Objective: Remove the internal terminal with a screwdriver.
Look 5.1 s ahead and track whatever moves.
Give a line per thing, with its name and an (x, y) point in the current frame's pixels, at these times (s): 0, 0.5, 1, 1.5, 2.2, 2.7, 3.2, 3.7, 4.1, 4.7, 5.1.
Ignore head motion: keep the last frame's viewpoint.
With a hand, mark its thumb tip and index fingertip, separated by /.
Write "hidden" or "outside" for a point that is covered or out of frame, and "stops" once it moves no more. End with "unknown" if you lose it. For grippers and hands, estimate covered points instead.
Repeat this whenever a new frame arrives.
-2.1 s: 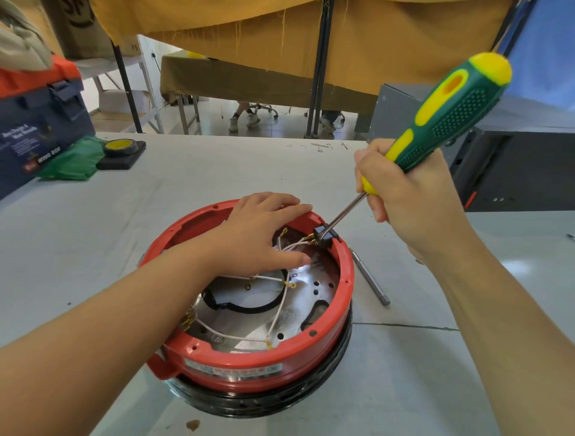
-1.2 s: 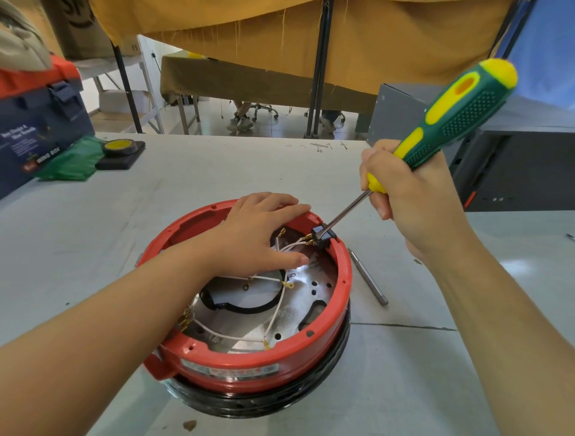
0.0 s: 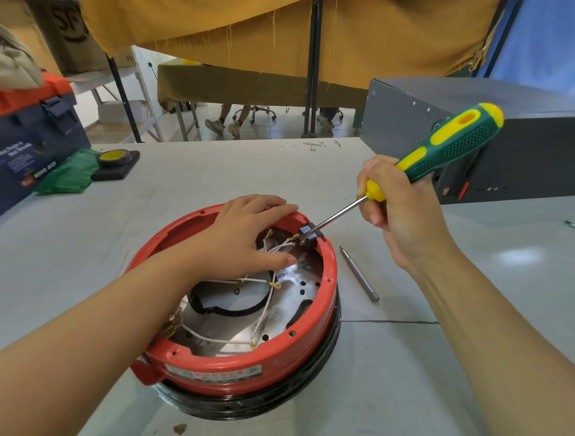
green and yellow screwdriver: (411, 165) (473, 137) (429, 162) (379, 155) (344, 130) (372, 128) (384, 139) (384, 137) (399, 143) (408, 184) (346, 213)
white wire with brass terminals: (273, 249) (273, 249) (273, 249) (273, 249) (273, 249) (273, 249) (273, 249) (283, 246) (283, 246) (259, 216) (222, 203)
left hand: (296, 253)/(304, 199) (294, 252)/(303, 201) (295, 248)/(304, 199) (296, 250)/(302, 200) (296, 250)/(301, 199) (293, 250)/(293, 209) (290, 249)/(288, 231) (286, 247)/(283, 244) (284, 248)/(279, 249) (278, 197)/(274, 197) (234, 176)/(243, 170)
right hand: (364, 167)/(360, 194) (415, 126)/(415, 161) (373, 153)/(373, 191) (331, 158)/(343, 189) (303, 146)/(322, 174) (330, 143)/(340, 172) (339, 147)/(349, 180) (344, 144)/(350, 173) (357, 144)/(359, 174) (373, 152)/(363, 180) (303, 196)/(307, 203)

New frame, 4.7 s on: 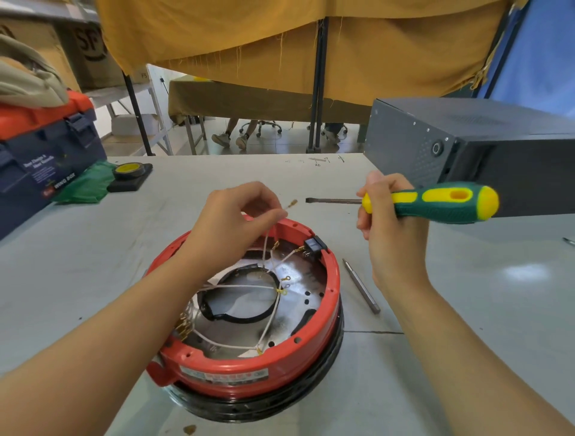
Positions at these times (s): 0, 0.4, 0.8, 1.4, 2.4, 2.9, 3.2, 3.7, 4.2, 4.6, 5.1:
green and yellow screwdriver: (406, 202) (348, 228) (337, 233) (338, 229) (393, 165) (352, 162) (341, 162) (328, 151) (376, 151) (381, 172) (399, 188)
white wire with brass terminals: (268, 229) (234, 217) (111, 273) (104, 285) stops
white wire with brass terminals: (283, 261) (283, 261) (283, 261) (283, 261) (283, 261) (283, 261) (283, 261) (283, 261) (283, 261) (278, 267) (271, 274)
left hand: (284, 211)/(281, 211) (245, 191)/(253, 186) (127, 256)/(135, 248) (142, 231)/(145, 224) (293, 254)/(287, 209) (294, 254)/(289, 205) (294, 255)/(289, 206) (294, 256)/(290, 206) (294, 257)/(289, 204) (297, 263)/(291, 205) (282, 235)/(284, 218)
right hand: (374, 172)/(364, 198) (308, 212)/(312, 218) (302, 216)/(302, 222) (301, 210)/(300, 222) (353, 162)/(360, 185) (325, 156)/(341, 181) (313, 156)/(331, 185) (301, 153)/(327, 175) (346, 155)/(365, 167) (349, 169)/(357, 189) (368, 165)/(368, 197)

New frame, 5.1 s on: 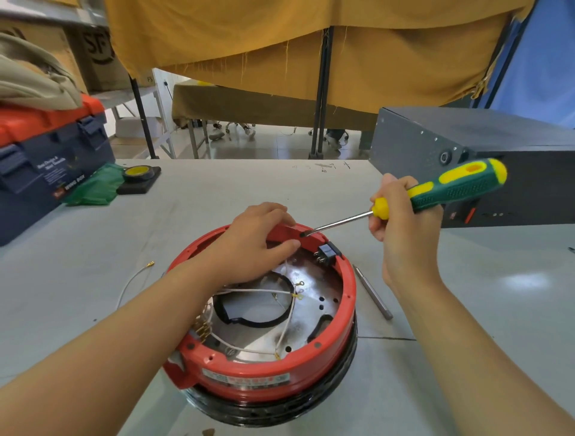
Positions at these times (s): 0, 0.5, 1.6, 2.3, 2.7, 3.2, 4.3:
green and yellow screwdriver: (415, 197) (362, 234) (368, 233) (368, 234) (364, 232) (375, 224) (369, 219)
round red electric cooker base: (261, 322) (262, 319) (263, 321) (261, 321) (257, 322) (270, 317) (245, 336)
white wire with brass terminals: (287, 277) (277, 286) (272, 282) (128, 280) hidden hidden hidden
left hand: (296, 240)/(296, 224) (273, 282)/(282, 288) (263, 264)/(262, 271) (129, 270)/(131, 270) (157, 252)/(142, 258) (204, 241)/(218, 225) (220, 236)/(244, 228)
right hand: (384, 175)/(385, 205) (330, 209)/(328, 217) (338, 209)/(332, 216) (341, 209)/(331, 217) (334, 208)/(328, 217) (346, 201)/(336, 215) (339, 204)/(325, 221)

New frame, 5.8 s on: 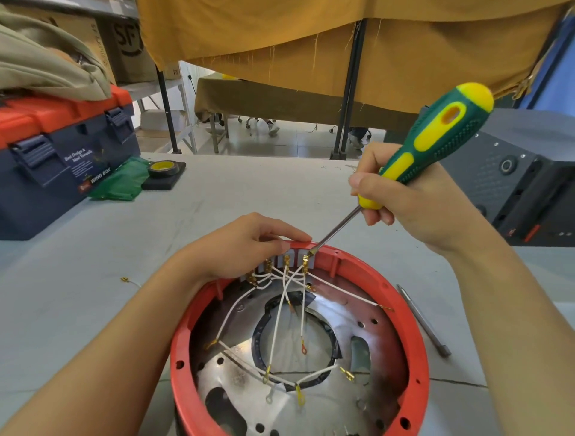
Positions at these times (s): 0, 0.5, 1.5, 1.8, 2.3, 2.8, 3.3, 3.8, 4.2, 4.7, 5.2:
green and yellow screwdriver: (402, 168) (396, 176) (387, 185) (426, 161) (414, 173) (412, 171) (407, 171) (412, 172) (414, 173) (412, 170) (380, 192)
white wire with brass terminals: (278, 315) (278, 315) (278, 315) (278, 315) (278, 315) (278, 315) (278, 315) (278, 315) (283, 329) (276, 328) (273, 327)
left hand: (289, 241)/(315, 237) (288, 241)/(313, 237) (292, 241)/(318, 238) (291, 241)/(317, 237) (291, 242)/(317, 238) (293, 241)/(320, 238) (293, 241)/(319, 238) (297, 253)/(305, 252) (311, 271)/(301, 276) (306, 270)/(300, 276) (302, 269)/(297, 277)
right hand: (349, 175)/(361, 191) (336, 191)/(352, 201) (342, 202)/(360, 212) (357, 178)/(376, 186) (352, 188)/(366, 200) (353, 190)/(368, 202) (360, 180)/(378, 193) (354, 187)/(374, 198) (358, 185)/(379, 199) (358, 178)/(383, 194) (348, 199)/(369, 210)

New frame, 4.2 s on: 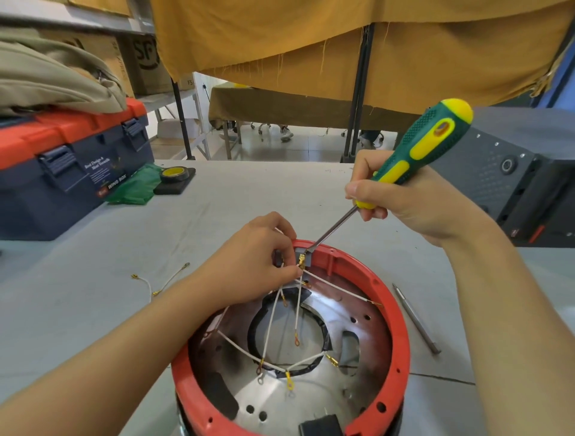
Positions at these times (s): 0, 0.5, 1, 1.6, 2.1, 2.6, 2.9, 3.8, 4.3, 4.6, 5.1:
green and yellow screwdriver: (394, 173) (396, 170) (366, 192) (401, 173) (373, 184) (409, 163) (410, 160) (410, 162) (374, 187) (371, 208) (378, 229)
round red electric cooker base: (291, 345) (291, 345) (288, 345) (288, 345) (291, 346) (290, 345) (298, 358) (298, 358) (298, 358) (298, 358) (292, 367)
white wire with brass terminals: (270, 319) (262, 318) (258, 317) (260, 320) (269, 324) (269, 322) (272, 327) (181, 286) (137, 316) (141, 317) (153, 303)
left hand: (304, 268)/(294, 273) (299, 267)/(293, 272) (296, 267)/(290, 274) (295, 267)/(290, 272) (299, 268)/(293, 270) (286, 249)/(284, 253) (292, 270)/(267, 265) (188, 259)/(199, 246) (154, 300)/(158, 291) (156, 281)/(159, 285) (295, 297)/(255, 249)
right hand: (343, 185)/(361, 197) (347, 179)/(369, 193) (336, 198)/(356, 209) (359, 174)/(370, 190) (329, 193)/(351, 208) (365, 162)/(379, 181) (362, 161)/(380, 180) (357, 158)/(350, 173) (328, 193)/(326, 196) (328, 205)/(321, 206) (342, 217)/(332, 221)

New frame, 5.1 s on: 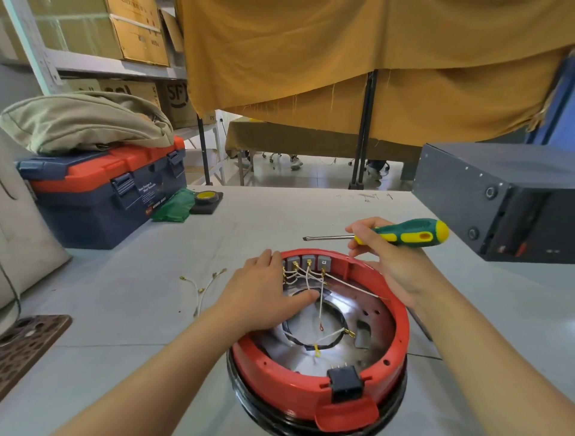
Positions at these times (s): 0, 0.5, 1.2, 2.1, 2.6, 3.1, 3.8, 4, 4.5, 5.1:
green and yellow screwdriver: (382, 236) (409, 242) (428, 207) (415, 194) (396, 196) (425, 194) (436, 210) (436, 212) (435, 201) (443, 202)
left hand: (319, 289)/(285, 255) (315, 280)/(307, 242) (349, 302)/(336, 247) (349, 289)/(355, 250) (349, 289)/(355, 250) (347, 288)/(354, 251) (343, 291)/(339, 287) (345, 291)/(339, 289) (348, 288)/(339, 290) (342, 286)/(334, 289)
right hand: (356, 226)/(347, 231) (380, 237)/(366, 244) (388, 206)/(403, 218) (381, 200)/(397, 215) (367, 203)/(383, 215) (392, 198)/(419, 208) (406, 212)/(413, 220) (408, 214)/(415, 223) (401, 200)/(418, 213) (409, 202)/(427, 218)

